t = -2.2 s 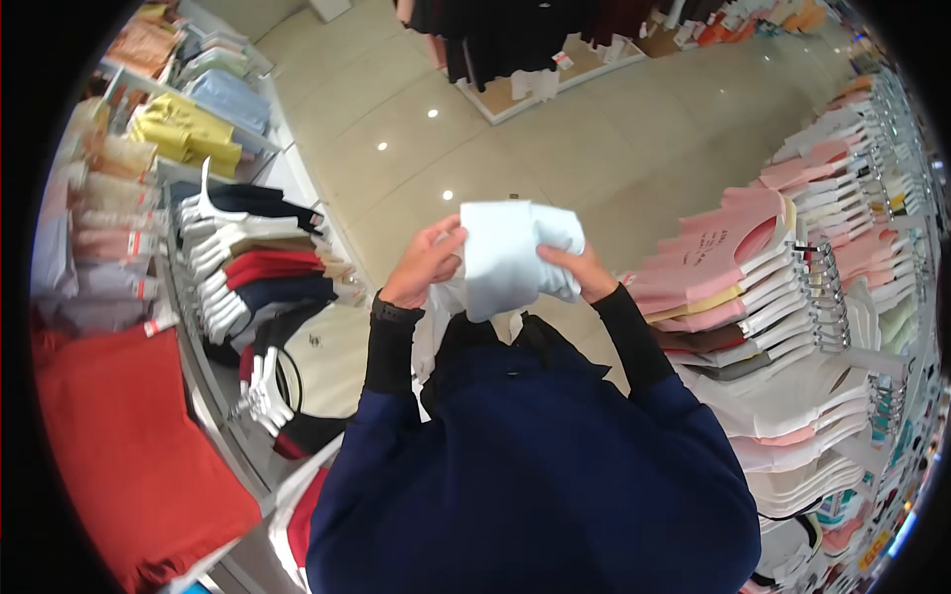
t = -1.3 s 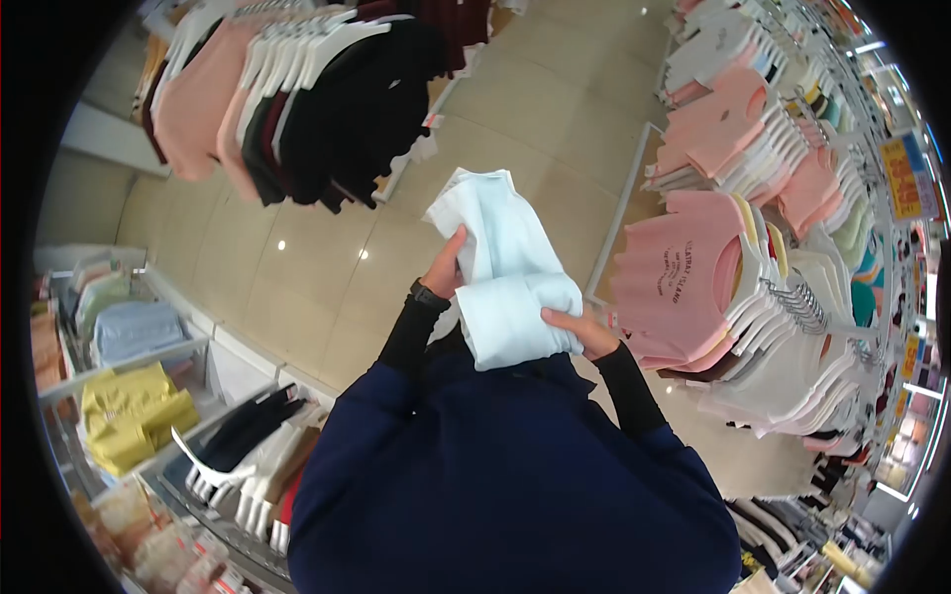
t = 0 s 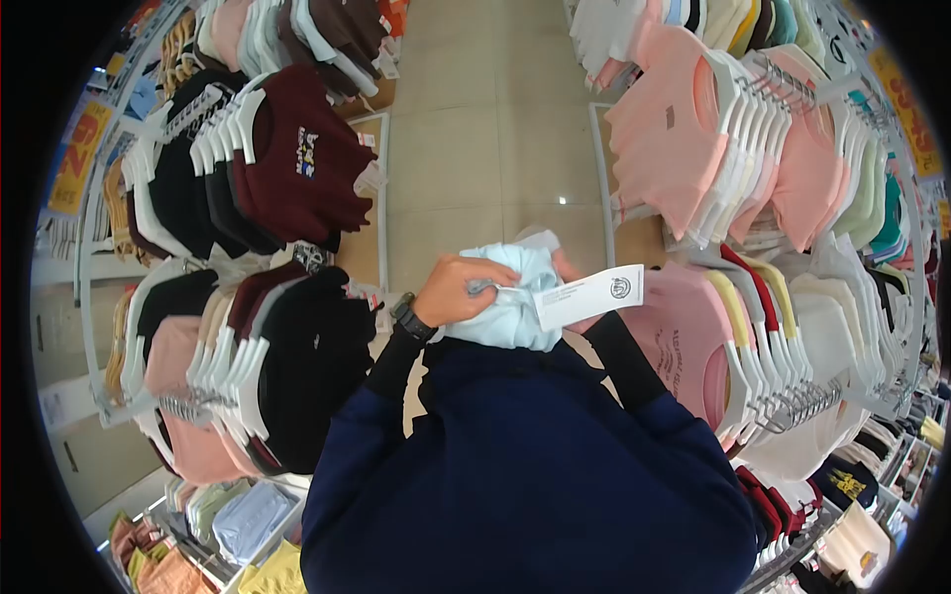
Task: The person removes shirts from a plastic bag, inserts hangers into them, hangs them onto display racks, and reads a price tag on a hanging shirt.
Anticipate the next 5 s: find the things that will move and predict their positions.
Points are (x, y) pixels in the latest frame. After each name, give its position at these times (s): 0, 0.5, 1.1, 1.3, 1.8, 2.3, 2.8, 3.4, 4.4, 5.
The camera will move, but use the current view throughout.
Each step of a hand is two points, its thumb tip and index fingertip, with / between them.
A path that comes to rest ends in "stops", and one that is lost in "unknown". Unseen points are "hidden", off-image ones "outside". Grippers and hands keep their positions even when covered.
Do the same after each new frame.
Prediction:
light blue shirt: (508, 300) (483, 179) (457, 68) (472, 33) (505, 2) outside outside outside outside outside
translucent white plastic bag: (538, 245) (427, 150) (470, 8) outside outside outside outside outside outside outside
left hand: (491, 288)/(507, 282) (420, 115)/(443, 101) (458, 3)/outside outside outside outside outside outside outside outside
right hand: (554, 259)/(529, 267) (524, 167)/(510, 166) (485, 55)/(475, 38) (493, 21)/(485, 12) outside outside outside outside outside outside

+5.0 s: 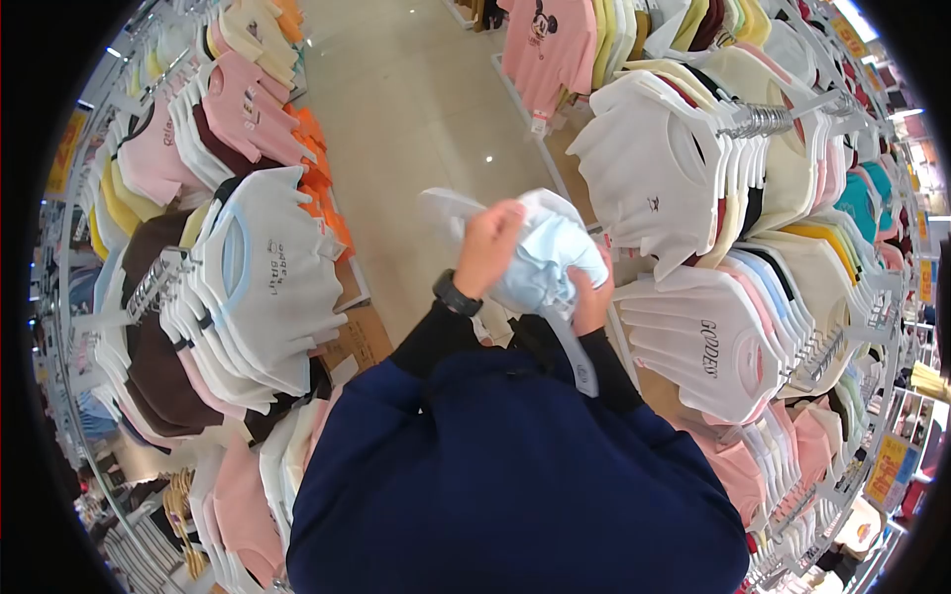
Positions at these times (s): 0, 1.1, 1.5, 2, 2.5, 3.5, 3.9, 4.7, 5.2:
light blue shirt: (550, 264) (483, 236) (499, 184) hidden hidden hidden hidden hidden hidden
translucent white plastic bag: (464, 218) (519, 187) (528, 163) (487, 92) (499, 94) (489, 83) (514, 106) (507, 98) (501, 51)
gray shirt: hidden hidden hidden (576, 93) (560, 64) (649, 95) (648, 65) (661, 64) (572, 91)
left hand: (520, 211)/(525, 211) (485, 157)/(484, 170) (480, 122)/(487, 124) (495, 58)/(504, 66) (522, 25)/(543, 49) (513, 31)/(539, 44) (533, 58)/(547, 64) (572, 87)/(593, 94) outside/(583, 5)
right hand: (569, 267)/(583, 241) (502, 240)/(506, 212) (526, 205)/(530, 170) (577, 129)/(622, 105) (554, 97)/(594, 73) (677, 114)/(671, 105) (720, 93)/(711, 79) (722, 56)/(711, 43) (602, 128)/(611, 130)

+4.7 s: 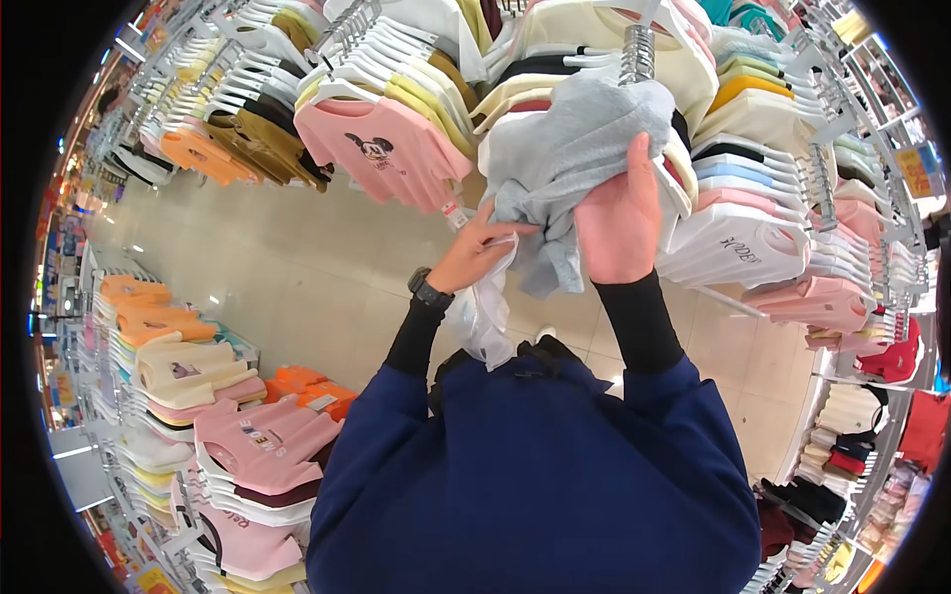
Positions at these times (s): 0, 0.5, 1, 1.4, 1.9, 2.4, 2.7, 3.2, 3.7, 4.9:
translucent white plastic bag: (481, 312) (456, 315) (463, 316) (456, 284) (472, 316) (501, 303) (488, 286) (496, 271) (478, 278) (467, 269)
gray shirt: (572, 166) (511, 244) (484, 245) (535, 253) (558, 202) (577, 207) (579, 246) (536, 256) (533, 235) (498, 212)
white plastic hanger: hidden hidden hidden hidden hidden (621, 137) (621, 137) (621, 137) (621, 138) (527, 218)
left hand: (509, 243)/(531, 231) (426, 187)/(449, 178) (427, 179)/(457, 172) (419, 207)/(440, 202) (517, 247)/(513, 249) (512, 237)/(522, 242) (486, 212)/(489, 212) (482, 188)/(482, 184) (495, 217)/(489, 210) (441, 190)/(438, 173)
right hand: (647, 138)/(607, 109) (546, 224)/(548, 213) (501, 288)/(503, 266) (571, 180)/(549, 176) (608, 188)/(589, 185) (627, 211)/(607, 202) (627, 261)/(610, 255) (575, 306)/(576, 312) (639, 163)/(651, 146) (566, 266)/(569, 240)

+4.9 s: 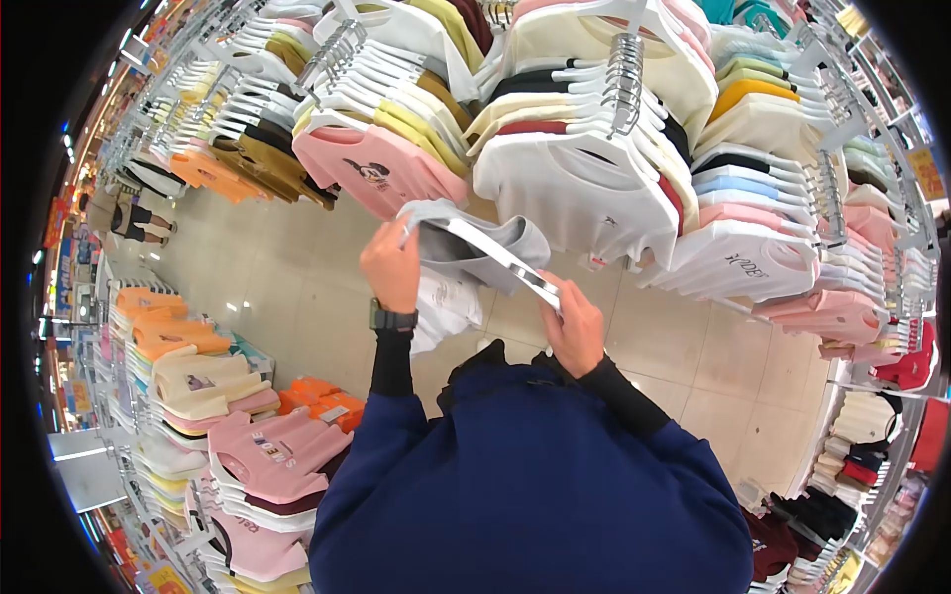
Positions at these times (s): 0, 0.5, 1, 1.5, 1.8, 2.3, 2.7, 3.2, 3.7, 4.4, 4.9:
translucent white plastic bag: (446, 307) (481, 350) (466, 318) (461, 324) (465, 345) (449, 338) (445, 334) (446, 335) (480, 318) (440, 305) (439, 282)
gray shirt: (475, 249) (487, 253) (533, 264) (535, 294) (543, 323) (527, 304) (531, 292) (539, 298) (548, 274) (563, 272) (580, 247)
white plastic hanger: (502, 257) (527, 265) (541, 249) (536, 278) (536, 306) (515, 281) (497, 272) (507, 269) (539, 251) (589, 211) (596, 196)
left hand: (419, 230)/(414, 213) (511, 286)/(506, 264) (501, 265)/(504, 231) (502, 285)/(511, 261) (490, 303)/(501, 281) (464, 286)/(466, 259) (441, 288)/(439, 262) (456, 284)/(453, 259) (505, 264)/(507, 238) (474, 235)/(465, 210) (491, 200)/(475, 185)
right hand: (544, 303)/(545, 278) (529, 284)/(540, 264) (550, 272)/(576, 254) (532, 299)/(552, 285) (574, 290)/(579, 280) (598, 287)/(595, 274) (630, 277)/(614, 264) (628, 274)/(617, 258) (581, 291)/(575, 257) (644, 255)/(653, 239) (654, 246)/(663, 229)

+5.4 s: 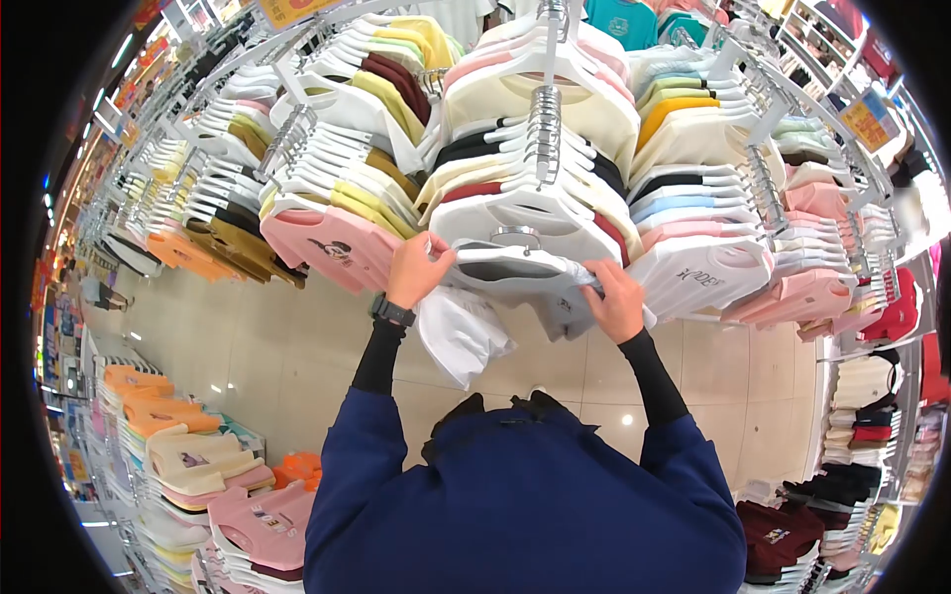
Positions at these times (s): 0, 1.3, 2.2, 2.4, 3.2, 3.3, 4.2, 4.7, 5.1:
light blue shirt: hidden hidden hidden hidden hidden hidden (733, 389) (724, 383) (766, 381)
translucent white plastic bag: (461, 333) (455, 338) (438, 313) (440, 305) (438, 333) (450, 337) (724, 395) (793, 412) (829, 395)
gray shirt: (532, 291) (524, 294) (522, 281) (519, 277) (528, 261) (528, 261) (528, 261) (528, 261) hidden
white plastic hanger: (516, 255) (527, 249) (540, 217) (533, 219) (531, 210) (531, 210) (531, 210) hidden hidden
left hand: (451, 253)/(442, 251) (453, 257)/(444, 248) (476, 248)/(465, 229) (472, 244)/(459, 226) (439, 251)/(454, 252) (454, 256)/(468, 257) (732, 349)/(726, 353) (809, 421)/(803, 422) (837, 399)/(833, 395)
right hand: (586, 286)/(588, 268) (584, 287)/(589, 273) (581, 246)/(588, 235) (581, 256)/(587, 239) (450, 331)/(464, 317) (460, 336)/(474, 323) (756, 378)/(748, 389) (732, 427)/(732, 425) (758, 419)/(758, 418)

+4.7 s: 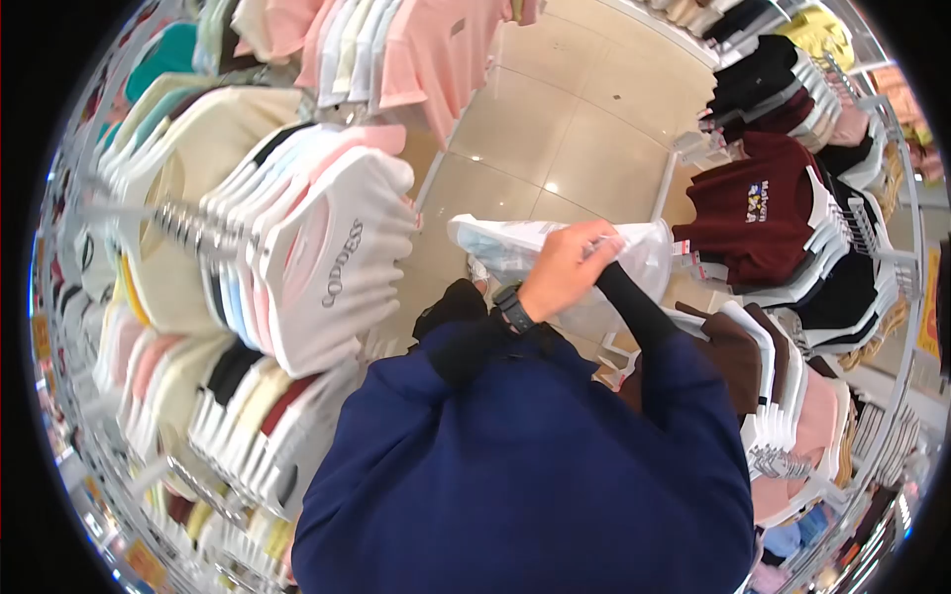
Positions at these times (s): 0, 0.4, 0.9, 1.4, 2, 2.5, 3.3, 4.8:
light blue shirt: (498, 249) (536, 156) (645, 72) (760, 0) hidden outside outside hidden
translucent white plastic bag: (572, 267) (604, 135) (623, 87) (623, 23) outside outside outside hidden
left hand: (613, 239)/(609, 241) (626, 116)/(612, 116) (616, 41)/(607, 42) (624, 24)/(619, 24) outside outside unknown
right hand: (565, 261)/(562, 257) (581, 199)/(580, 196) (656, 84)/(654, 75) (810, 19)/(802, 9) unknown

